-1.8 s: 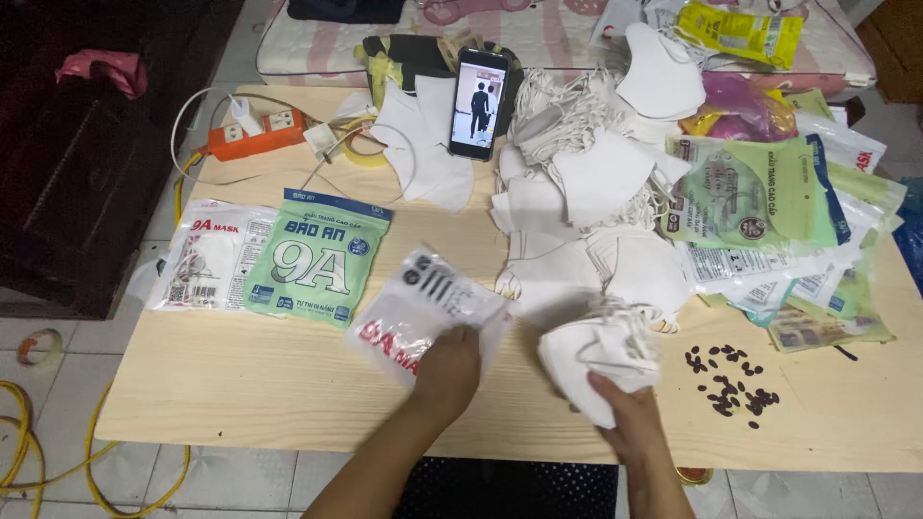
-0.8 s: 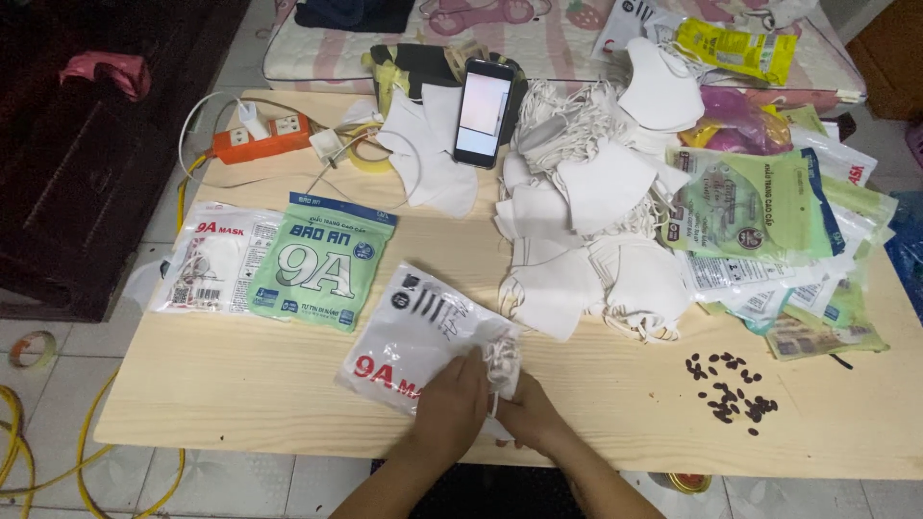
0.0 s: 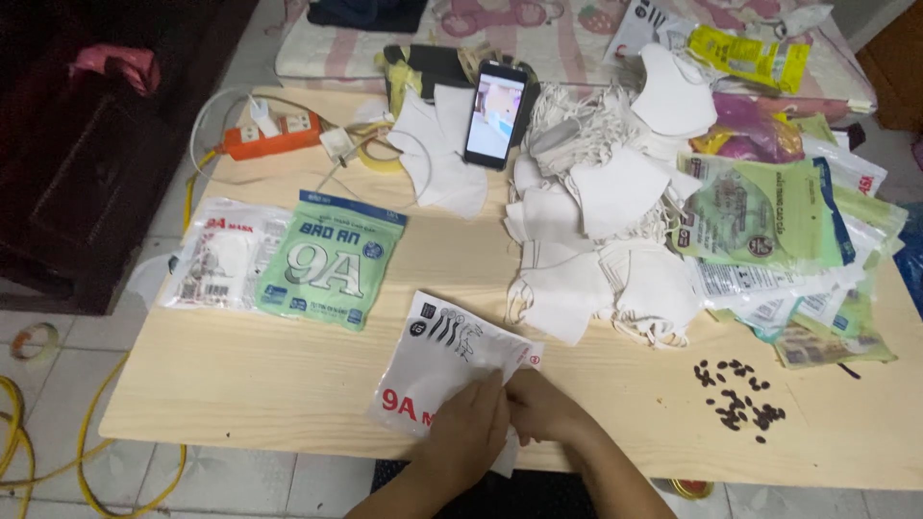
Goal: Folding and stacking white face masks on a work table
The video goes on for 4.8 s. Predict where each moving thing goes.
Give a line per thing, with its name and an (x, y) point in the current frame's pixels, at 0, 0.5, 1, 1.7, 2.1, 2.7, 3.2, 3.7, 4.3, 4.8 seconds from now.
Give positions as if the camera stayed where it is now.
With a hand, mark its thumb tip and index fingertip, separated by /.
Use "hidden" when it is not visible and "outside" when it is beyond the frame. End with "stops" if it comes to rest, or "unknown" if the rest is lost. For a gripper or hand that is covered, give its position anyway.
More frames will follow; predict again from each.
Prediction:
white 9A MASK plastic bag: (453, 375) (488, 398) (398, 357) (269, 254) stops
stack of white face masks: hidden hidden hidden (562, 293) (548, 296) (496, 328) (495, 323) (491, 316) (491, 318) (476, 319)
white face mask: hidden hidden hidden hidden hidden (557, 271) (557, 271) (549, 271) (544, 280) (534, 311)
left hand: (504, 403)/(501, 372) (455, 370)/(430, 338) (356, 357)/(353, 347) (326, 283)/(253, 276) (470, 270)/(472, 261) (482, 290)/(494, 284) (473, 285)/(482, 284) (468, 275)/(478, 281) (469, 280)/(476, 285) (460, 277)/(471, 276)
right hand: (515, 414)/(502, 426) (505, 388)/(492, 389) (511, 367)/(502, 357) (567, 318)/(611, 285) (570, 301)/(575, 296) (515, 306)/(515, 296) (570, 282)/(585, 259) (569, 281)/(577, 267) (564, 286)/(565, 275) (550, 298)/(554, 286)

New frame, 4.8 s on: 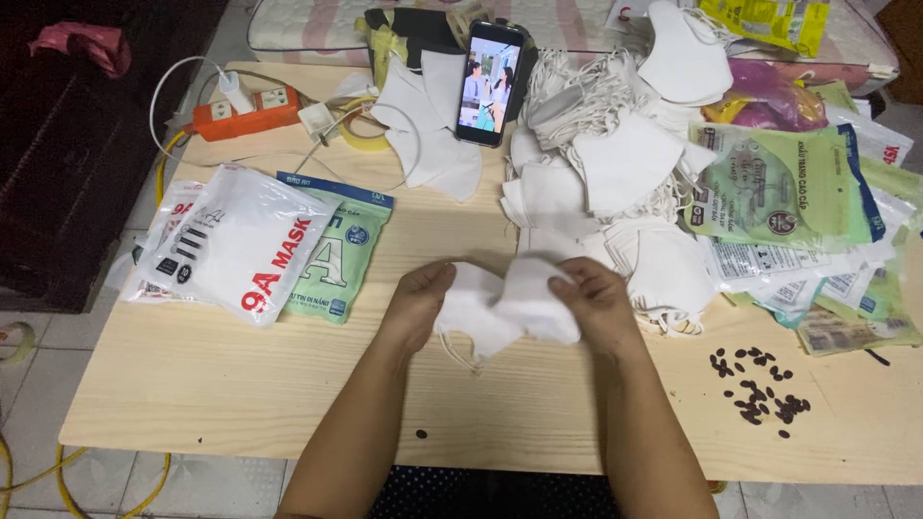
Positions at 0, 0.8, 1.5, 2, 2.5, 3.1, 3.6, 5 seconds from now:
stack of white face masks: (473, 310) (489, 319) (493, 319) (490, 312) (478, 304) (491, 314) stops
white face mask: (538, 300) (502, 319) (495, 316) (493, 309) (479, 301) hidden hidden hidden
white face mask: hidden (564, 259) (564, 259) (550, 259) (563, 261) (495, 310) (494, 308) hidden
white face mask: hidden hidden hidden hidden hidden (553, 258) (546, 262) (501, 309)
right hand: (555, 284)/(559, 271) (509, 293)/(510, 285) (504, 291)/(507, 286) (563, 276)/(579, 243) (598, 256)/(602, 251) (508, 291)/(512, 287) (561, 259)/(572, 244) (520, 285)/(521, 282)

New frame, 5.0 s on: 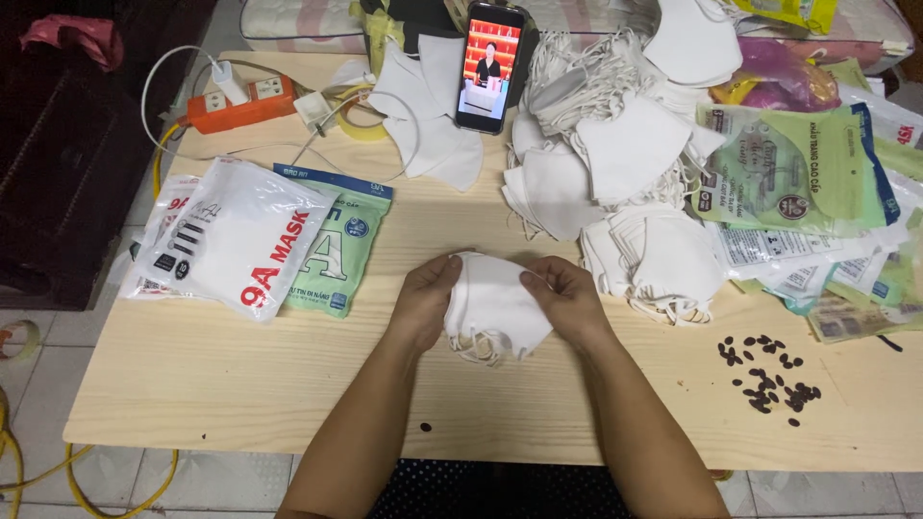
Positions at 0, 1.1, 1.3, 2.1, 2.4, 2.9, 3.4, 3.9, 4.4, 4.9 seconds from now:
stack of white face masks: (495, 304) (496, 302) (496, 303) (487, 311) (506, 323) (507, 328) (504, 312) stops
white face mask: (678, 257) (663, 246) (665, 247) (536, 303) (512, 321) (512, 325) (508, 308) stops
left hand: (457, 256)/(470, 255) (461, 259)/(471, 257) (462, 259)/(472, 256) (477, 260)/(482, 264) (487, 266)/(494, 277) (497, 273)/(501, 282) (478, 272)/(490, 270) stops
right hand: (521, 277)/(523, 273) (643, 257)/(702, 227) (643, 257)/(707, 230) (540, 290)/(546, 272) (496, 297)/(504, 293) (493, 302)/(503, 292) (751, 357)/(767, 345) (779, 365)/(769, 354) (649, 398)/(660, 408) (530, 386)/(521, 366)

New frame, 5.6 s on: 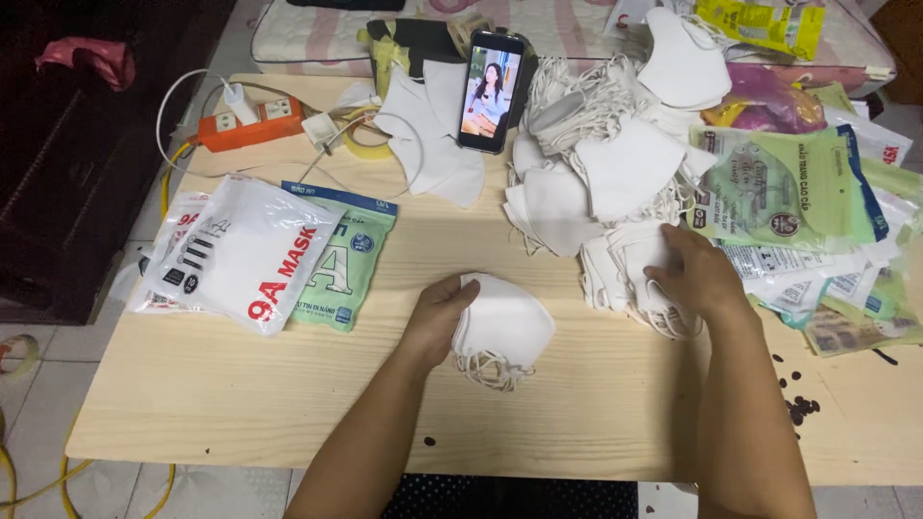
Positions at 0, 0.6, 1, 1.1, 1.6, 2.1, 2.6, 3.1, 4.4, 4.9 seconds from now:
white face mask: (652, 264) (645, 276) (602, 275) (599, 273) (598, 275) (588, 279) (514, 315) (515, 315) (509, 313) hidden
white face mask: hidden hidden hidden hidden hidden hidden (617, 264) (617, 264) (589, 275) (524, 320)
right hand: (651, 270)/(666, 230) (675, 259)/(681, 251) (627, 259)/(642, 242) (630, 259)/(644, 243) (604, 283)/(628, 255) (599, 275)/(606, 263) (520, 293)/(522, 285) (574, 276)/(576, 262) (608, 263)/(615, 255) (530, 294)/(534, 287)

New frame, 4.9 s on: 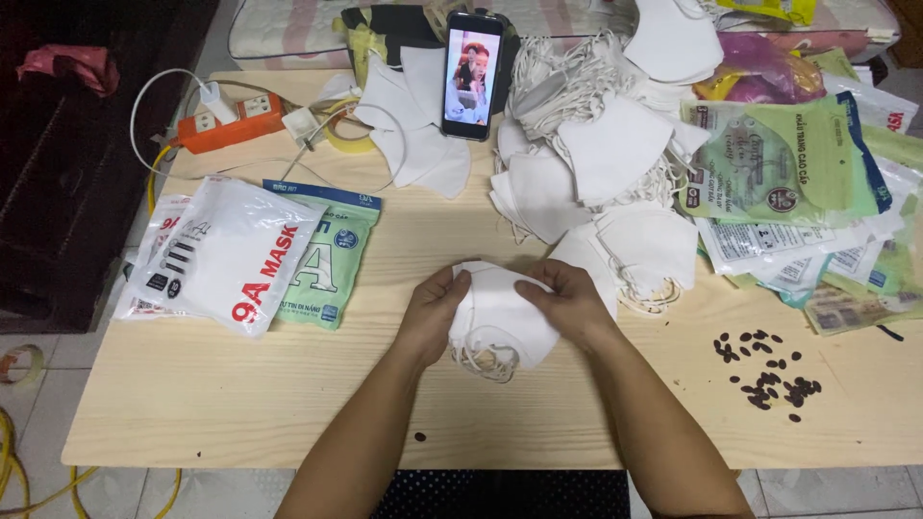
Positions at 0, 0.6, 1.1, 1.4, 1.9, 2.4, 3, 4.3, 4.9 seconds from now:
white face mask: (584, 262) (572, 277) (573, 266) (580, 292) (514, 322) (504, 303) (501, 305) hidden hidden
white face mask: hidden hidden hidden hidden (642, 241) (642, 241) (631, 239) (522, 299) (506, 302)
left hand: (469, 270)/(478, 262) (463, 269)/(471, 259) (466, 271)/(471, 262) (466, 267)/(471, 260) (486, 281)/(494, 271) (467, 273)/(475, 265) (469, 277)/(472, 268) (472, 276)/(476, 274) (473, 276)/(480, 274)
right hand: (517, 285)/(522, 277) (581, 254)/(591, 242) (596, 249)/(601, 238) (593, 256)/(597, 247) (513, 293)/(517, 283) (633, 236)/(634, 228) (626, 253)/(664, 227) (549, 274)/(549, 264) (624, 250)/(655, 214)

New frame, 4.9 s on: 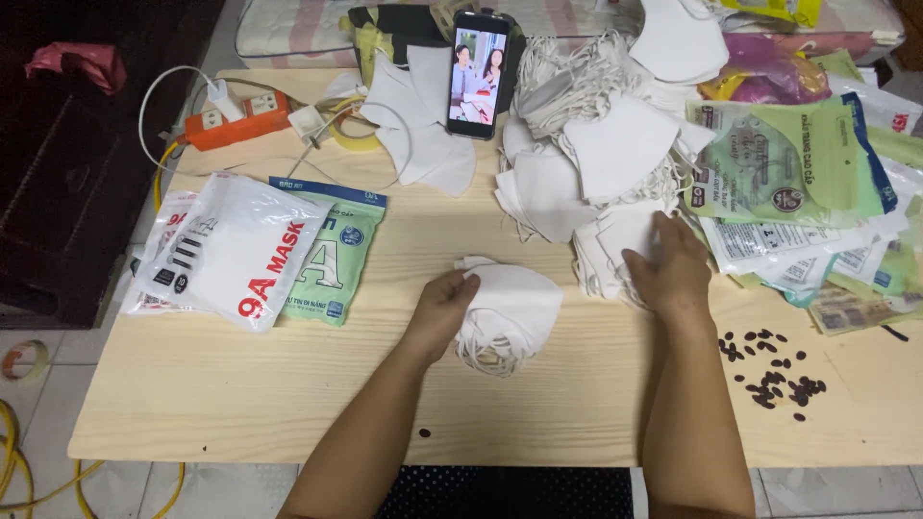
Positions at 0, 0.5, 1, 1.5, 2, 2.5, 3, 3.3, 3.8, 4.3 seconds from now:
stack of white face masks: (505, 317) (507, 317) (505, 317) (511, 323) (512, 324) (498, 328) (577, 273) stops
white face mask: (635, 241) (638, 252) (644, 241) (531, 312) (516, 296) (454, 276) (488, 301) (489, 298) (481, 296) hidden
white face mask: hidden hidden hidden hidden hidden hidden hidden (582, 266) (561, 283) (509, 319)
left hand: (479, 278)/(486, 276) (470, 273)/(470, 258) (467, 273)/(481, 279) (482, 279)/(485, 304) (465, 273)/(476, 278) (419, 258)/(432, 246) (459, 271)/(462, 266) (455, 273)/(462, 266) (462, 271)/(471, 264) (482, 285)/(495, 281)
right hand: (630, 253)/(661, 218) (624, 270)/(655, 233) (674, 233)/(683, 232) (534, 288)/(538, 279) (562, 258)/(551, 260) (494, 315)/(507, 274) (600, 270)/(609, 238) (603, 263)/(604, 239) (577, 265)/(586, 249) (519, 292)/(523, 278)

